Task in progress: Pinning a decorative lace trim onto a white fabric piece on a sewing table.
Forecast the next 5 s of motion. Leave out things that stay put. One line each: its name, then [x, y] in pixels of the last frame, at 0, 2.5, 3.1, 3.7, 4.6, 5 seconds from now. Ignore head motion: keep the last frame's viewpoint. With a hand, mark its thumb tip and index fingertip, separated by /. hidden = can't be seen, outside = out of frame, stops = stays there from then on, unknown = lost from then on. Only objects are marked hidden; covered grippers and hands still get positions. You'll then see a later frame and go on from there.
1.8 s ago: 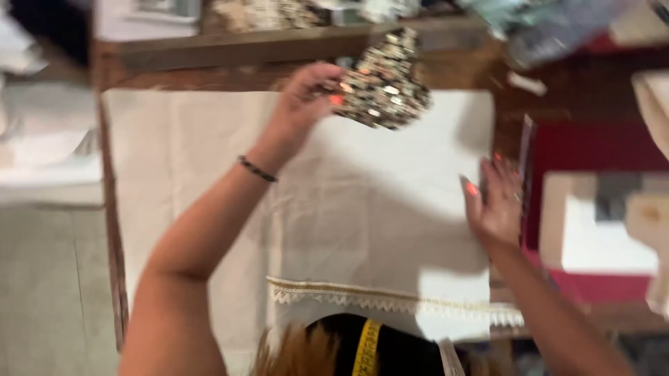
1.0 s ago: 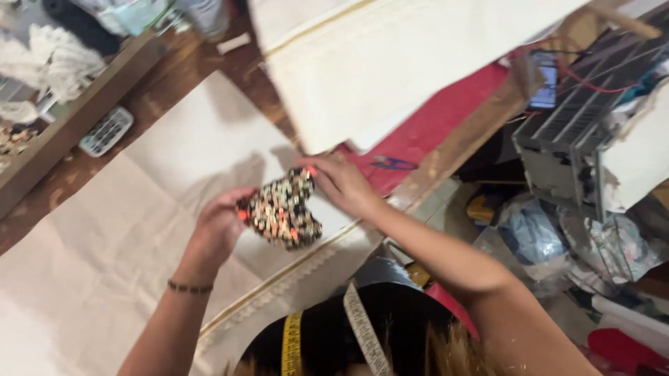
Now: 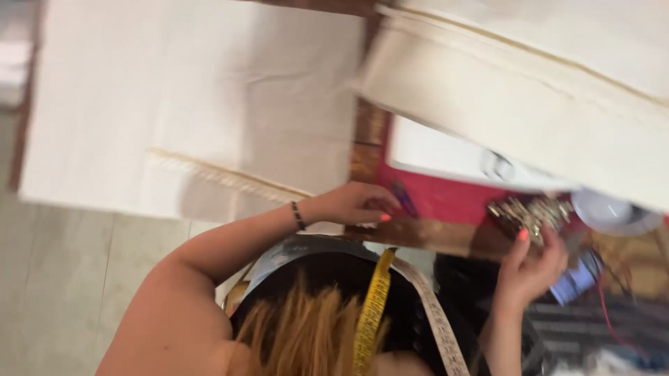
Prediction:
sewing needle with thread: hidden hidden [375, 241] [530, 271] [336, 201] [336, 209]
left hand: [388, 216]/[397, 208] outside [332, 272]/[354, 246] [317, 234]/[319, 235] [307, 202]/[308, 205] [314, 215]/[314, 216]
right hand: [524, 230]/[543, 225] [316, 128]/[316, 122] [378, 244]/[400, 232] [507, 275]/[513, 262] [589, 253]/[595, 247] [589, 258]/[586, 245]

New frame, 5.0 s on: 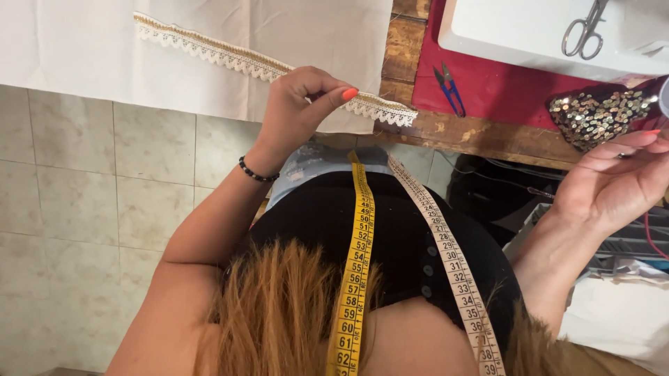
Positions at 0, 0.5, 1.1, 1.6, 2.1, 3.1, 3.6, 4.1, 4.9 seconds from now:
sewing needle with thread: [371, 97] [467, 163] [500, 161] [508, 166] [496, 152] [531, 148] [528, 146] [516, 160] [492, 146]
left hand: [352, 93]/[350, 97] [451, 160]/[465, 150] [464, 147]/[471, 139] [492, 162]/[494, 161] [492, 146]/[492, 148] [519, 145]/[536, 142] [517, 148]/[524, 148] [513, 154]/[519, 153] [485, 131]/[488, 137]
right hand: outside [454, 179]/[456, 137] [518, 161]/[510, 163] [531, 176]/[573, 135] [501, 153]/[502, 145] [534, 152]/[527, 148] [518, 154]/[520, 151] [516, 156]/[501, 154] [504, 155]/[505, 147]

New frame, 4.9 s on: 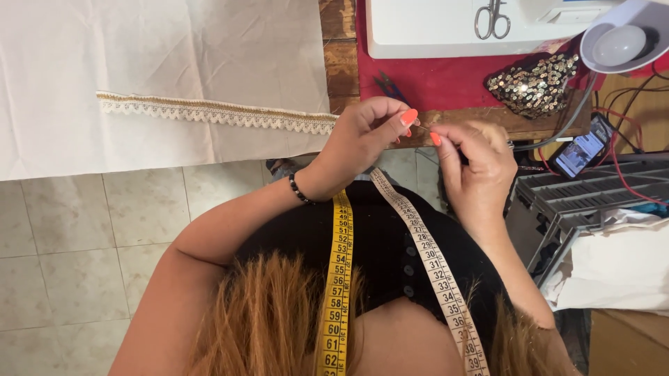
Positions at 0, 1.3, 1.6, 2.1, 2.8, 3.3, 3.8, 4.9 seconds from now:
sewing needle with thread: [423, 127] [423, 126] [408, 122] [617, 222] [624, 175] outside outside outside
left hand: [410, 116]/[417, 121] [419, 126]/[422, 129] [417, 128]/[422, 129] [331, 61]/[334, 79] [287, 38]/[298, 40] [292, 35]/[301, 37] [294, 37]/[303, 44] [244, 58]/[252, 65]
right hand: [438, 133]/[436, 127] [423, 128]/[429, 114] [417, 127]/[415, 115] [645, 233]/[634, 236] [633, 170]/[625, 185] [651, 152]/[654, 144] [659, 148]/outside outside

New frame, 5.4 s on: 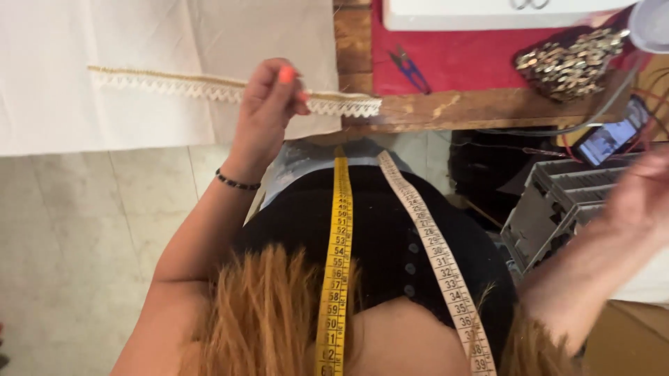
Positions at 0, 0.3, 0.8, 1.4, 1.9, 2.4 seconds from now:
white and gold lace trim: [232, 91] [228, 86] [232, 86] [227, 81] stops
sewing needle with thread: [545, 107] [459, 103] [371, 98] [373, 103] [380, 102] [381, 105]
left hand: [290, 75]/[295, 76] [334, 92]/[332, 90] [348, 91]/[348, 98] [364, 100]/[366, 105] stops

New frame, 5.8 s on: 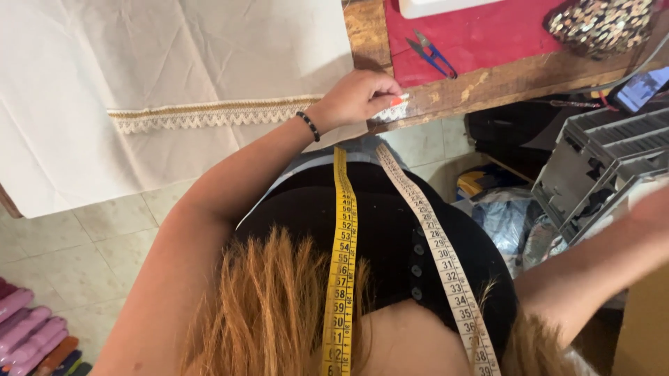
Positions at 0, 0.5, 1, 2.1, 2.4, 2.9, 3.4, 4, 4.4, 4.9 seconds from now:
white and gold lace trim: [259, 112] [252, 114] [248, 114] stops
sewing needle with thread: hidden [401, 101] [419, 86] [394, 93] stops
left hand: [396, 99]/[396, 104] [393, 103]/[397, 97] [381, 96]/[369, 111] [381, 96]/[374, 110] [381, 96]/[382, 101] [382, 97]/[383, 102] [382, 100]/[382, 101] [374, 105]/[384, 102] [374, 107]/[384, 106] [366, 105]/[371, 103]

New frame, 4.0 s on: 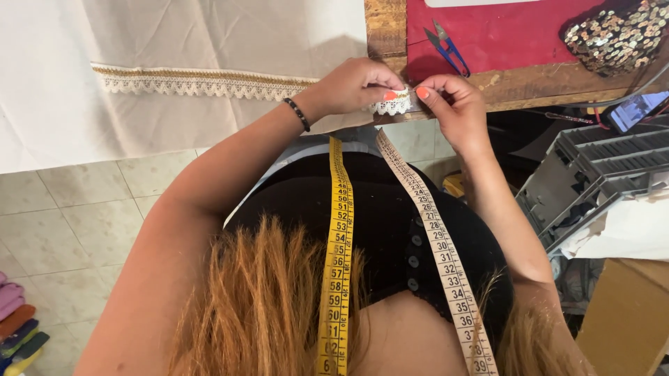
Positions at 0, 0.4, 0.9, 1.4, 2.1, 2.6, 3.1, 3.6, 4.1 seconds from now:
sewing needle with thread: [412, 90] [411, 92] [412, 90] [409, 88] [404, 89] [402, 91] [400, 90] [396, 89] [389, 90]
left hand: [393, 95]/[403, 93] [392, 96]/[402, 96] [385, 94]/[390, 92] [384, 89]/[386, 92] [384, 90]/[385, 88] [379, 93]/[389, 93] [375, 90]/[377, 93] [371, 91]/[372, 95] [378, 91]/[379, 97]
right hand: [419, 90]/[419, 89] [416, 93]/[418, 91] [419, 91]/[420, 88] [416, 87]/[418, 86] [409, 87]/[411, 85] [408, 91]/[409, 87] [406, 90]/[407, 87] [402, 88]/[405, 86] [393, 88]/[395, 88]

